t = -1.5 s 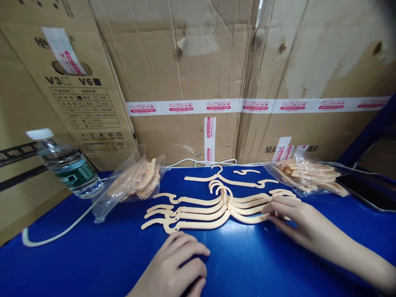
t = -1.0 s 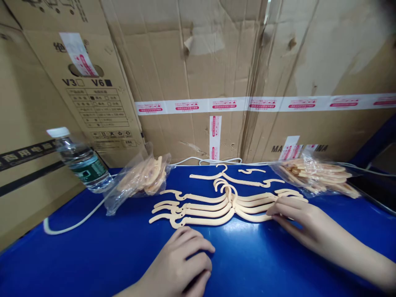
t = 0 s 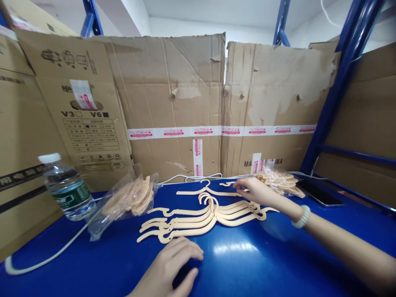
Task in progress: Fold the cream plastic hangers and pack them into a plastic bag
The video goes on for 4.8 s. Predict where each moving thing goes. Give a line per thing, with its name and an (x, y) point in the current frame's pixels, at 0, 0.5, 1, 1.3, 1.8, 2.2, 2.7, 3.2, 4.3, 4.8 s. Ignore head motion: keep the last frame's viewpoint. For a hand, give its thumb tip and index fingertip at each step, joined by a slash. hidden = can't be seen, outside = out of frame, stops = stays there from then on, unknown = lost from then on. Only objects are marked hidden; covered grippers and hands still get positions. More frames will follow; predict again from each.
cream folding hanger: (205, 190) (205, 190) (205, 190) (205, 190) (205, 190) (208, 190) (217, 193) (219, 207) (215, 213) (219, 207)
small cream hanger end piece: (227, 184) (222, 183) (222, 181) (231, 184) (189, 243) (170, 225) (154, 211) (166, 214) (156, 220) hidden
left hand: (193, 268)/(204, 263) (195, 271)/(207, 272) (195, 271)/(207, 274) (199, 268)/(209, 264) (197, 242)/(199, 253) (179, 222)/(179, 235) (174, 214)/(169, 219) (178, 217)/(174, 225) (176, 221)/(166, 229) (203, 292)/(219, 288)
right hand: (239, 189)/(234, 190) (221, 186)/(222, 184) (224, 182)/(222, 184) (236, 183)/(234, 184) (203, 235)/(207, 238) (222, 194)/(222, 195) (237, 205)/(236, 202) (240, 211)/(238, 209) (239, 223)/(236, 224) (243, 221)/(238, 219)

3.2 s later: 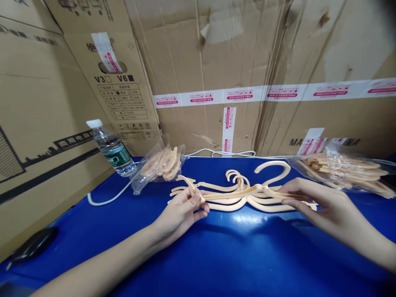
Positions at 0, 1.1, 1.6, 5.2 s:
cream folding hanger: (255, 190) (249, 196) (253, 189) (240, 185)
small cream hanger end piece: (192, 187) (182, 191) hidden hidden
left hand: (205, 193)/(200, 198) (202, 196)/(192, 200) (229, 270)/(250, 274) (226, 238)/(238, 213)
right hand: (285, 200)/(281, 197) (282, 214)/(277, 214) (287, 212)/(278, 208) unknown

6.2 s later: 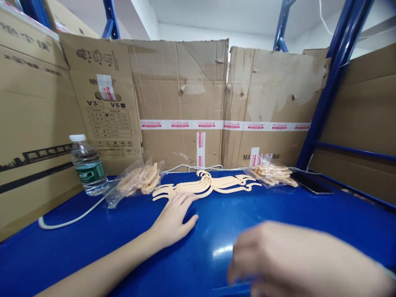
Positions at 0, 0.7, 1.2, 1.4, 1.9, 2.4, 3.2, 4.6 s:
cream folding hanger: (212, 188) (212, 188) (211, 188) (209, 188) (210, 188) (217, 168) (209, 188) (218, 219)
left hand: (195, 215)/(201, 200) (192, 215)/(196, 202) (191, 213)/(189, 196) (190, 212)/(188, 195) (197, 227)/(211, 215) (179, 191)/(176, 188) (190, 198)/(190, 195) (200, 199)/(196, 201)
right hand: (246, 292)/outside (241, 191)/(237, 191) (240, 189)/(236, 190) (239, 189)/(235, 191) (238, 191)/(240, 195) (243, 186)/(243, 187) (252, 193)/(239, 194) (235, 192)/(234, 187)

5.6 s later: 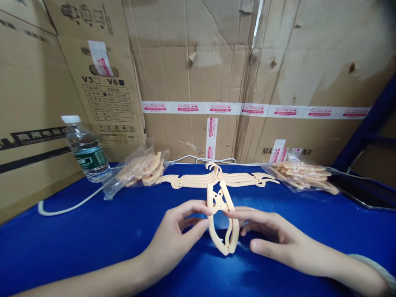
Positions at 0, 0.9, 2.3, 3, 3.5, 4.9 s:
left hand: (212, 221)/(214, 216) (216, 234)/(221, 212) (206, 245)/(215, 226) (204, 245)/(214, 223) (203, 244)/(213, 222) (199, 223)/(208, 220)
right hand: (250, 245)/(229, 214) (252, 254)/(232, 219) (247, 247)/(226, 214) (246, 251)/(228, 211) unknown

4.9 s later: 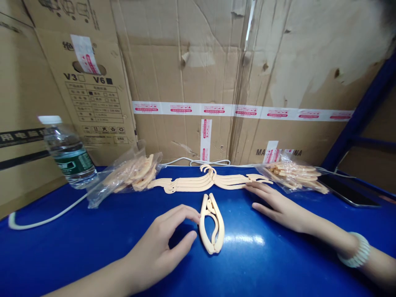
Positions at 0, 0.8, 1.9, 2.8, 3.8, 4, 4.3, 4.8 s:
cream folding hanger: (213, 183) (215, 183) (221, 178) (221, 172) (212, 183) (212, 182) (218, 197) (224, 241)
left hand: (192, 231)/(201, 228) (191, 230)/(200, 233) (192, 224)/(199, 227) (177, 193)/(166, 181) (190, 205)/(192, 195) (190, 205)/(192, 194) (188, 202)/(181, 186) (207, 223)/(207, 210)
right hand: (252, 204)/(243, 188) (252, 205)/(241, 188) (253, 193)/(256, 198) (258, 196)/(255, 195) (267, 199)/(250, 192) (261, 196)/(253, 181) (260, 192)/(252, 185) (239, 245)/(238, 243)

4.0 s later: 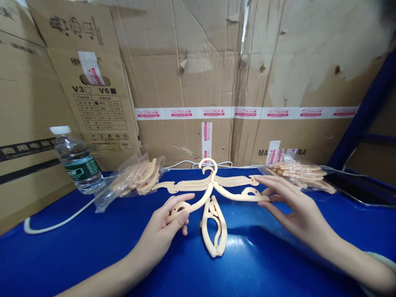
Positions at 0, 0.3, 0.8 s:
cream folding hanger: (213, 185) (219, 199) (224, 243)
left hand: (192, 208)/(194, 196) (190, 205)/(183, 189) (209, 226)/(208, 212)
right hand: (263, 198)/(254, 182) (261, 193)/(254, 186) (241, 247)/(240, 245)

